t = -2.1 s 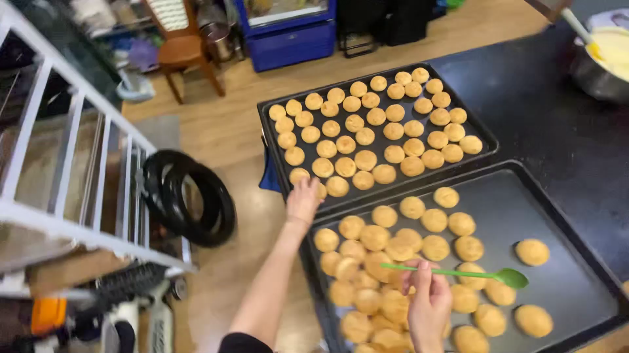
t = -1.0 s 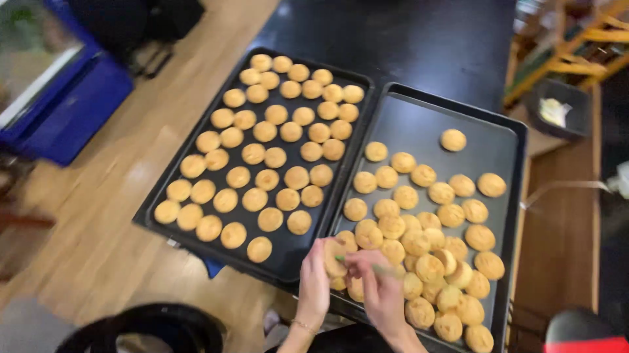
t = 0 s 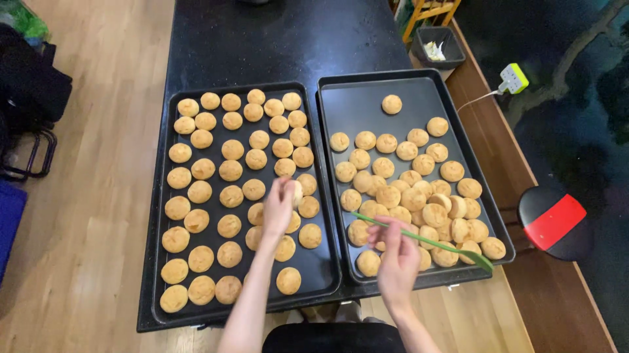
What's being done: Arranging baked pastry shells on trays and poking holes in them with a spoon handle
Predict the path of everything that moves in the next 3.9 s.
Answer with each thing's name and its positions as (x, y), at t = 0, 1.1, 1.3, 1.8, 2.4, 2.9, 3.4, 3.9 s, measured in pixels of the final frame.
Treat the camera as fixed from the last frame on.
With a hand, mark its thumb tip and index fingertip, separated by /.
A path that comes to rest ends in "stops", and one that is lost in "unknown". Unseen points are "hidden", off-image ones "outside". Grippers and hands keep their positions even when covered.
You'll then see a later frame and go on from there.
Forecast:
green long-handled spoon: (425, 240) (481, 202) (485, 200) (432, 197) (440, 234) (493, 196) (538, 193) (403, 198)
round golden pastry shell: (293, 192) (364, 166) (376, 161) (377, 147) stops
round golden pastry shell: (307, 184) (307, 184) (307, 184) (314, 186) (369, 230) (432, 221) (378, 164) (371, 162)
left hand: (291, 182)/(293, 179) (402, 171)/(403, 176) (348, 149)/(349, 149) (305, 174)/(307, 164) (364, 205)/(386, 216) (452, 222)/(451, 200) (394, 169)/(374, 142) (307, 193)/(322, 186)
right hand: (393, 226)/(375, 222) (453, 187)/(433, 191) (460, 189)/(439, 191) (399, 191)/(381, 195) (393, 230)/(380, 229) (469, 205)/(450, 218) (513, 180)/(492, 183) (374, 196)/(356, 200)

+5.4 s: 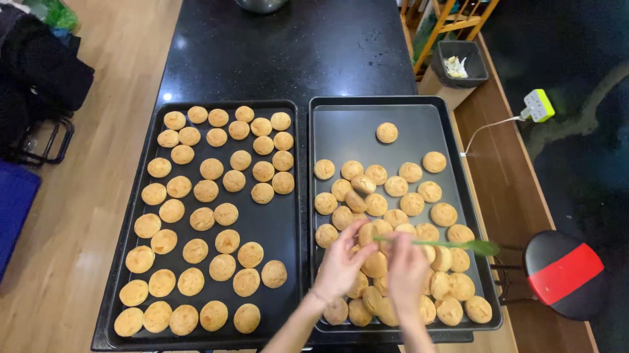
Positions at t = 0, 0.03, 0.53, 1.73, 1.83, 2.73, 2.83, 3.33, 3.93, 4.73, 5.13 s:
green long-handled spoon: (437, 243) (440, 240) (440, 241) (458, 284) (442, 266) (352, 286) (352, 306) (377, 299) (424, 257) (369, 285) (380, 285)
round golden pastry shell: (370, 233) (369, 230) (322, 113) stops
round golden pastry shell: (262, 193) (262, 193) (268, 192) (367, 291) (382, 277) hidden hidden hidden hidden hidden hidden
round golden pastry shell: (274, 274) (274, 274) (274, 274) (274, 274) (274, 274) (280, 276) (284, 279) (315, 295) (335, 191) (344, 136) (344, 136)
round golden pastry shell: (283, 182) (283, 182) (283, 182) (283, 182) (283, 182) (283, 182) (283, 182) (283, 182) (283, 182) (290, 269) (305, 284)
left hand: (376, 244)/(369, 217) (376, 240)/(370, 215) (277, 197)/(260, 174) (381, 314)/(379, 274) (390, 292)/(393, 260) (262, 261)/(289, 262) (273, 262)/(296, 269) (305, 274)/(322, 283) (342, 192)/(335, 179) (270, 244)/(307, 255) (295, 255)/(321, 269)
right hand: (408, 235)/(388, 241) (416, 229)/(394, 238) (417, 235)/(401, 238) (406, 278)/(387, 282) (423, 263)/(401, 274) (318, 281)/(301, 281) (311, 291)/(299, 286) (331, 295)/(317, 297) (406, 246)/(388, 240) (331, 276)/(313, 273) (332, 278)/(313, 281)

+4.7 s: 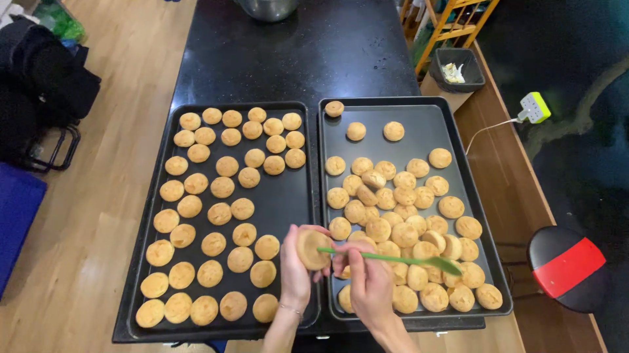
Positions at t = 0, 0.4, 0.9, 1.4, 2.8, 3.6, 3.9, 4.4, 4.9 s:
green long-handled spoon: (391, 259) (400, 260) (416, 226) (458, 237) (445, 237) (400, 210) (396, 224) (395, 239) (428, 241)
round golden pastry shell: (313, 250) (332, 260) (369, 242) (343, 144) stops
round golden pastry shell: (266, 247) (266, 247) (266, 247) (266, 247) (381, 249) (354, 154) stops
round golden pastry shell: (242, 209) (242, 209) (242, 209) (242, 209) (242, 209) (247, 206) (311, 233) (327, 243) (362, 254)
left hand: (293, 227)/(328, 238) (320, 234)/(343, 249) (377, 243)/(380, 224) (320, 177)/(312, 175) (393, 263)/(393, 234) (261, 210)/(245, 194) (300, 206)/(328, 217) (326, 215)/(342, 231) (357, 235)/(367, 244)
right hand: (355, 252)/(337, 250) (355, 256)/(336, 260) (399, 228)/(386, 240) (433, 226)/(414, 225) (411, 236)/(397, 250) (376, 205)/(358, 205) (364, 220)/(344, 223) (349, 238)/(340, 240) (394, 242)/(380, 247)

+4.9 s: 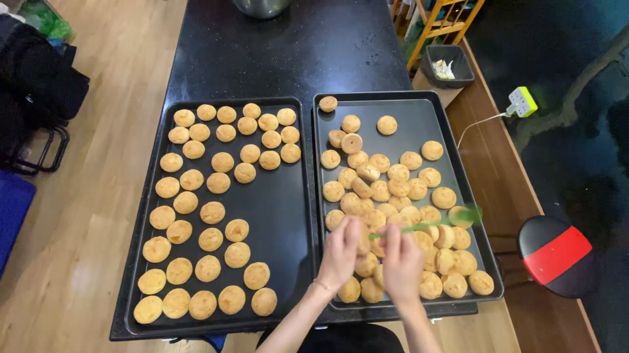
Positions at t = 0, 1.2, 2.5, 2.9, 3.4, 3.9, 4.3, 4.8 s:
green long-handled spoon: (425, 226) (365, 250) (462, 223) (457, 213) (354, 219) (352, 268) (400, 251) (445, 223)
round golden pastry shell: (362, 238) (304, 148) hidden (355, 128) hidden hidden hidden hidden
round golden pastry shell: (237, 230) (293, 245) hidden hidden hidden hidden hidden hidden
round golden pastry shell: (237, 255) (237, 255) (237, 255) (237, 255) (235, 258) (287, 255) (334, 246) (358, 179)
left hand: (356, 222)/(365, 231) (275, 226)/(305, 236) (313, 149)/(314, 135) (364, 135)/(350, 128) (227, 274)/(246, 253) (272, 234)/(303, 247) (329, 226)/(338, 226) (371, 182)/(360, 169)
right hand: (391, 228)/(378, 233) (329, 244)/(313, 245) (437, 213)/(418, 212) (432, 206)/(416, 208) (329, 220)/(314, 228) (316, 257)/(302, 256) (370, 240)/(351, 238) (418, 212)/(402, 210)

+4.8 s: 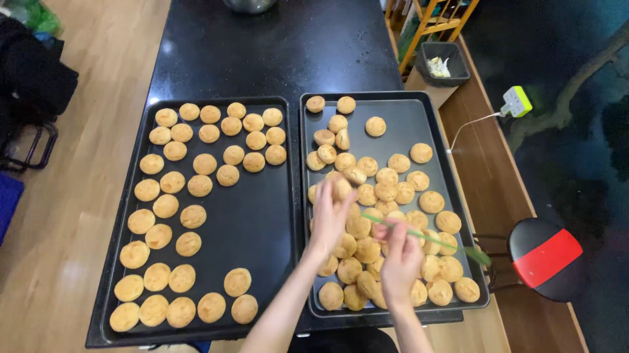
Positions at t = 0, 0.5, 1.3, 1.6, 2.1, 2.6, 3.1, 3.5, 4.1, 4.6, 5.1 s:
green long-handled spoon: (427, 237) (388, 232) (364, 295) (422, 264) (406, 254) (338, 295) (402, 268) (426, 263) (396, 233) (321, 295) (367, 300)
round golden pastry shell: (237, 281) (242, 279) (310, 258) (347, 234) (368, 199) (368, 199) (368, 199) (368, 199) hidden hidden hidden
round golden pastry shell: (245, 309) (245, 309) (245, 309) (245, 309) (256, 297) (272, 281) (334, 270) (357, 242) (351, 205) stops
round golden pastry shell: (211, 307) (211, 307) (211, 307) (211, 307) (211, 307) (211, 307) (211, 307) (211, 307) (234, 297) (257, 287) (317, 270)
left hand: (353, 192)/(343, 177) (259, 288)/(239, 268) (297, 245)/(311, 245) (347, 233)/(348, 224) (268, 314)/(244, 285) (252, 265)/(283, 272) (326, 248)/(353, 262) (365, 242)/(364, 232) (243, 299)/(221, 275) (236, 271)/(270, 278) (308, 252)/(328, 267)
right hand: (399, 225)/(384, 222) (363, 226)/(347, 226) (330, 272)/(315, 264) (400, 251)/(383, 253) (382, 246)/(369, 246) (301, 286)/(289, 286) (374, 263)/(353, 260) (396, 250)/(378, 247) (371, 229)/(358, 231) (284, 292)/(273, 289) (331, 286)/(326, 279)

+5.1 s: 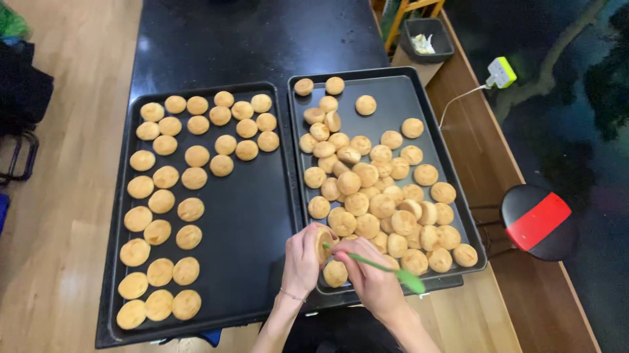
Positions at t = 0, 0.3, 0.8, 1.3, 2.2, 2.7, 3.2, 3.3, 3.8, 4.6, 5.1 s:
green long-handled spoon: (375, 265) (396, 247) (429, 210) (456, 196) (315, 261) (362, 279) (434, 203) (455, 209) (423, 192) (343, 243) (406, 219)
round golden pastry shell: (323, 244) (342, 230) (368, 219) hidden hidden hidden hidden hidden hidden hidden hidden
round golden pastry shell: (186, 304) (186, 304) (186, 304) (186, 304) (242, 273) (306, 249) (374, 209) (352, 173) (346, 180) stops
round golden pastry shell: (186, 271) (186, 271) (186, 271) (186, 271) (186, 271) (186, 271) (186, 271) (186, 271) (186, 271) (282, 235) (346, 217)
left hand: (313, 226)/(333, 240) (333, 216)/(349, 230) (365, 215)/(373, 214) (367, 153)/(343, 139) (218, 260)/(255, 257) (290, 229)/(316, 240) (379, 204)/(379, 190) (365, 171)/(359, 160) (219, 227)/(198, 218) (266, 216)/(296, 229) (340, 196)/(346, 216)
right hand: (339, 255)/(334, 249) (353, 240)/(345, 232) (395, 215)/(379, 223) (429, 185)/(411, 190) (282, 263)/(268, 264) (318, 259)/(309, 252) (415, 201)/(392, 203) (428, 196)/(408, 195) (394, 184)/(379, 187) (306, 238)/(296, 235) (382, 213)/(363, 211)

